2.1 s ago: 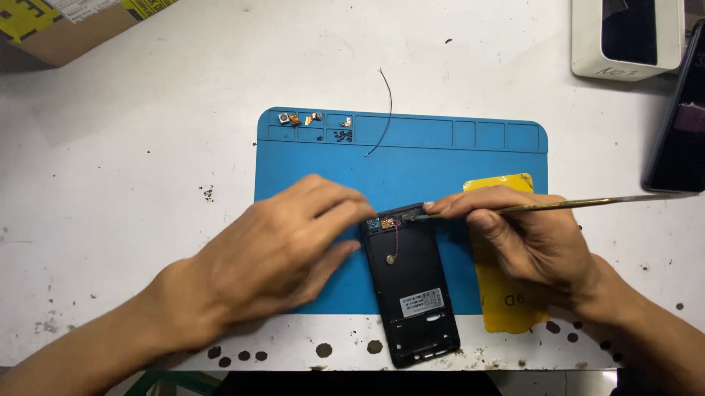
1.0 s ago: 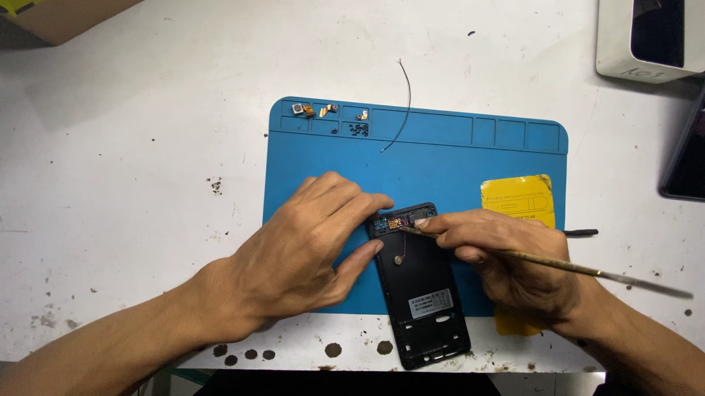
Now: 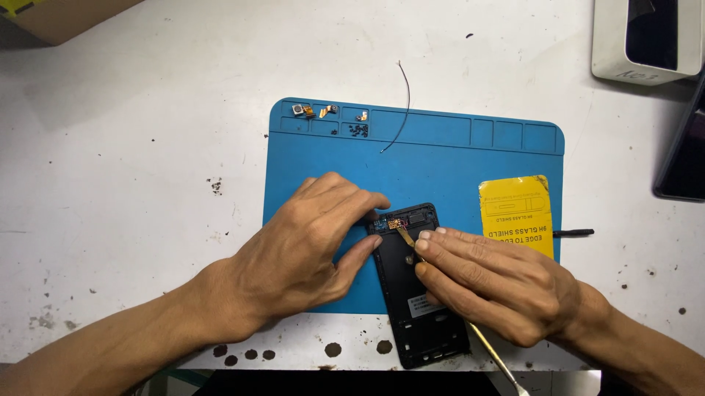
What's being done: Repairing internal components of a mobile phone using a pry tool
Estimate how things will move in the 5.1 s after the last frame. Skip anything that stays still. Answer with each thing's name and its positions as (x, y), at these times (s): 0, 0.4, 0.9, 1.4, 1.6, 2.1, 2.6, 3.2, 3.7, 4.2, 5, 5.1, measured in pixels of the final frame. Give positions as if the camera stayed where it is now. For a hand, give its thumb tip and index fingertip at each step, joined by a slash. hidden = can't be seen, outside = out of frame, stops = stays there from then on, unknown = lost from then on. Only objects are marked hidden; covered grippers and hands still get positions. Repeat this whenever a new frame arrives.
double-ended metal pry tool: (467, 319) (511, 300) (510, 301) (467, 326) (474, 329) (559, 237) (547, 190) (526, 167) (513, 161) (458, 123) (478, 133) (479, 133)
left hand: (376, 240)/(385, 209) (376, 239)/(384, 209) (378, 238)/(385, 211) (379, 239)/(385, 209) (378, 238)/(384, 211) (378, 237)/(385, 212) (381, 238)/(388, 203) (380, 240)/(387, 201) (378, 246)/(384, 190) stops
right hand: (425, 290)/(417, 268) (441, 277)/(429, 250) (438, 278)/(427, 253) (436, 290)/(418, 276) (438, 287)/(420, 276) (493, 235)/(474, 220) (482, 211)/(479, 191) (462, 197)/(461, 188) (452, 196)/(445, 192) (422, 169)/(412, 166) (431, 179)/(423, 174) (430, 182)/(421, 174)

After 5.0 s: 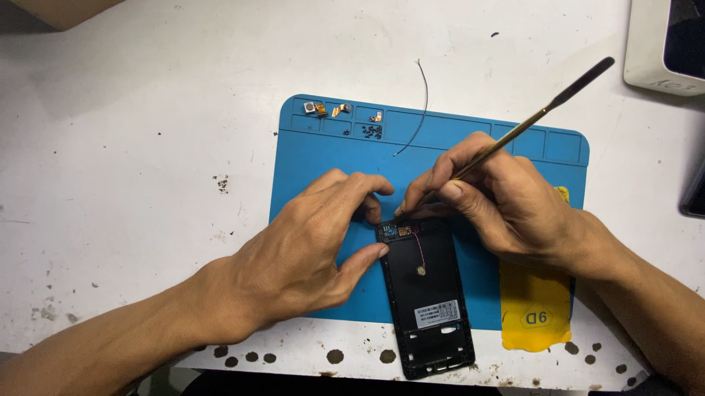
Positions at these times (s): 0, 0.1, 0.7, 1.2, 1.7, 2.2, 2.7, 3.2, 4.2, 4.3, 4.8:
black phone chassis: (425, 297) (426, 297) (430, 298) (359, 259) (345, 242) stops
double-ended metal pry tool: (501, 142) (503, 143) (519, 142) (600, 187) (654, 245) (528, 216) (532, 209) (532, 209) (517, 194) (517, 193) (523, 201)
left hand: (384, 254)/(390, 195) (385, 254)/(391, 195) (416, 279)/(388, 201) (397, 221)/(422, 208) (382, 296)/(418, 216) (381, 292)/(405, 218) (380, 292)/(404, 217) (383, 293)/(404, 220) (381, 289)/(403, 217) (378, 289)/(402, 218) (383, 289)/(409, 225)
right hand: (447, 189)/(438, 182) (446, 191)/(436, 183) (455, 186)/(447, 175) (529, 208)/(513, 201) (668, 279)/(617, 263) (484, 228)/(485, 217) (483, 219)/(489, 209) (482, 217)/(484, 211) (459, 216)/(465, 208) (461, 216)/(465, 208) (465, 222)/(465, 208)

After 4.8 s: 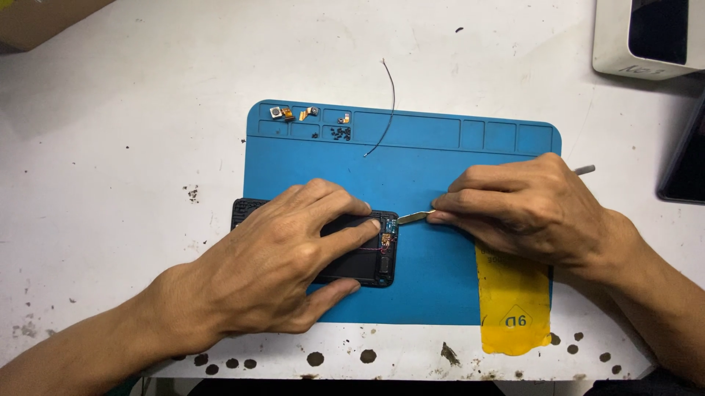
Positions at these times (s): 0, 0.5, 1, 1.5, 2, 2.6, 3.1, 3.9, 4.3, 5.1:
double-ended metal pry tool: (490, 197) (488, 189) (487, 192) (493, 211) (490, 206) stops
right hand: (435, 221)/(434, 206) (433, 213)/(438, 201) (435, 215)/(439, 207) (431, 231)/(439, 222) (431, 227)/(435, 214) stops

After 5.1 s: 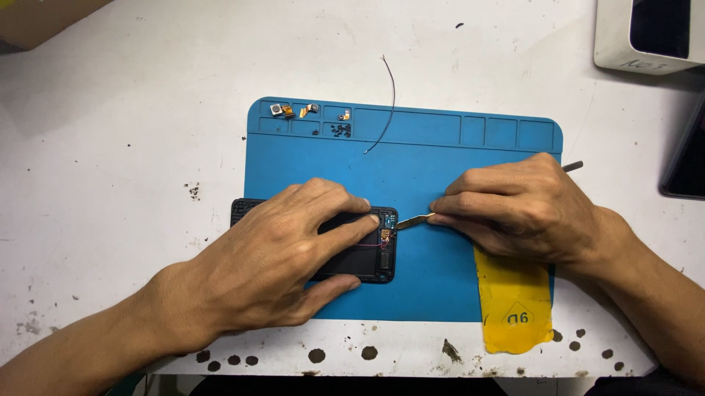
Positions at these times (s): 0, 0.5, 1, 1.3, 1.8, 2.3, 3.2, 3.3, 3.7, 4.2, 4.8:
double-ended metal pry tool: (488, 197) (486, 197) (486, 200) (487, 201) (484, 178) (486, 155) (494, 167) (491, 166) (491, 165) (484, 167) (482, 165)
left hand: (354, 288)/(377, 224) (354, 286)/(376, 220) (354, 287)/(377, 221) (355, 286)/(376, 221) (357, 288)/(373, 222) (364, 280)/(376, 209) (362, 283)/(370, 207) stops
right hand: (432, 223)/(435, 209) (435, 217)/(435, 210) (434, 216)/(438, 212) (432, 219)/(437, 212) (436, 191)/(443, 188) (442, 170)/(444, 161) (431, 206)/(428, 186) (429, 205)/(421, 187) (423, 205)/(429, 189) (429, 204)/(426, 194) (428, 201)/(423, 191)

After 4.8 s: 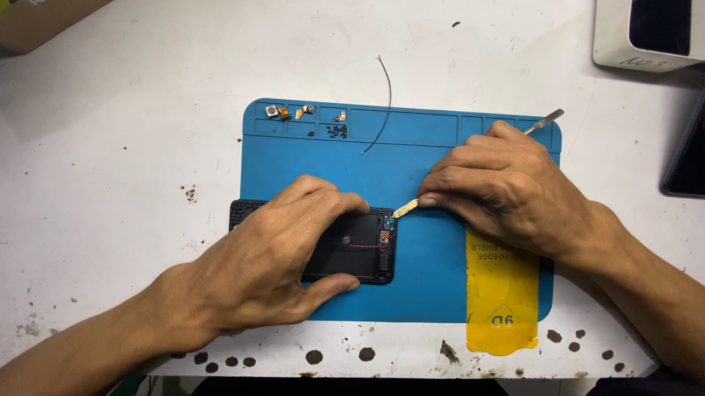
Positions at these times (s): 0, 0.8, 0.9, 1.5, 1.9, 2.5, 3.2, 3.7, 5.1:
black phone chassis: (313, 242) (312, 243) (313, 243) (313, 243) (313, 243) (312, 243) (316, 254) (361, 269) (387, 231)
double-ended metal pry tool: (478, 165) (477, 166) (477, 166) (479, 165) (478, 166) (477, 167) (509, 255) (466, 272) (446, 226)
left hand: (359, 288)/(365, 213) (360, 289)/(365, 214) (359, 288)/(365, 214) (359, 288)/(365, 214) (359, 288)/(365, 214) (356, 290)/(366, 215) (331, 245)/(336, 214) (325, 267)/(350, 228) (327, 270)/(339, 180)
right hand: (424, 202)/(419, 191) (423, 201)/(422, 194) (422, 200)/(423, 195) (419, 202)/(422, 195) (423, 202)/(422, 193) (422, 202)/(424, 197) (439, 259)/(441, 229) (377, 299)/(411, 229) (393, 241)/(383, 230)

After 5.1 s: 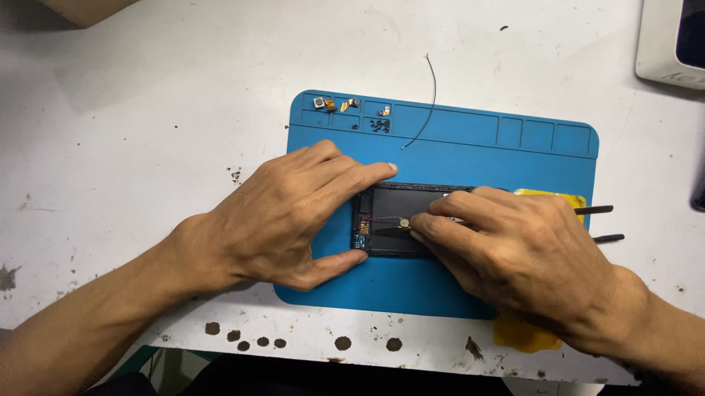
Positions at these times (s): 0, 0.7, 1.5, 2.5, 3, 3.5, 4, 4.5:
double-ended metal pry tool: (487, 221) (491, 231) (474, 236) (477, 246) (467, 235) (477, 220) (503, 152) (495, 149)
left hand: (364, 257)/(388, 169) (372, 258)/(384, 179) (373, 258)/(378, 186) (366, 261)/(374, 209) (364, 258)/(377, 211) (366, 257)/(368, 219) (364, 220)/(378, 194) (347, 221)/(363, 205)
right hand: (432, 233)/(422, 222) (437, 235)/(423, 229) (412, 245)/(415, 232) (435, 241)/(417, 234) (408, 235)/(413, 229) (419, 231)/(416, 219) (472, 172)/(448, 149) (474, 168)/(451, 148)

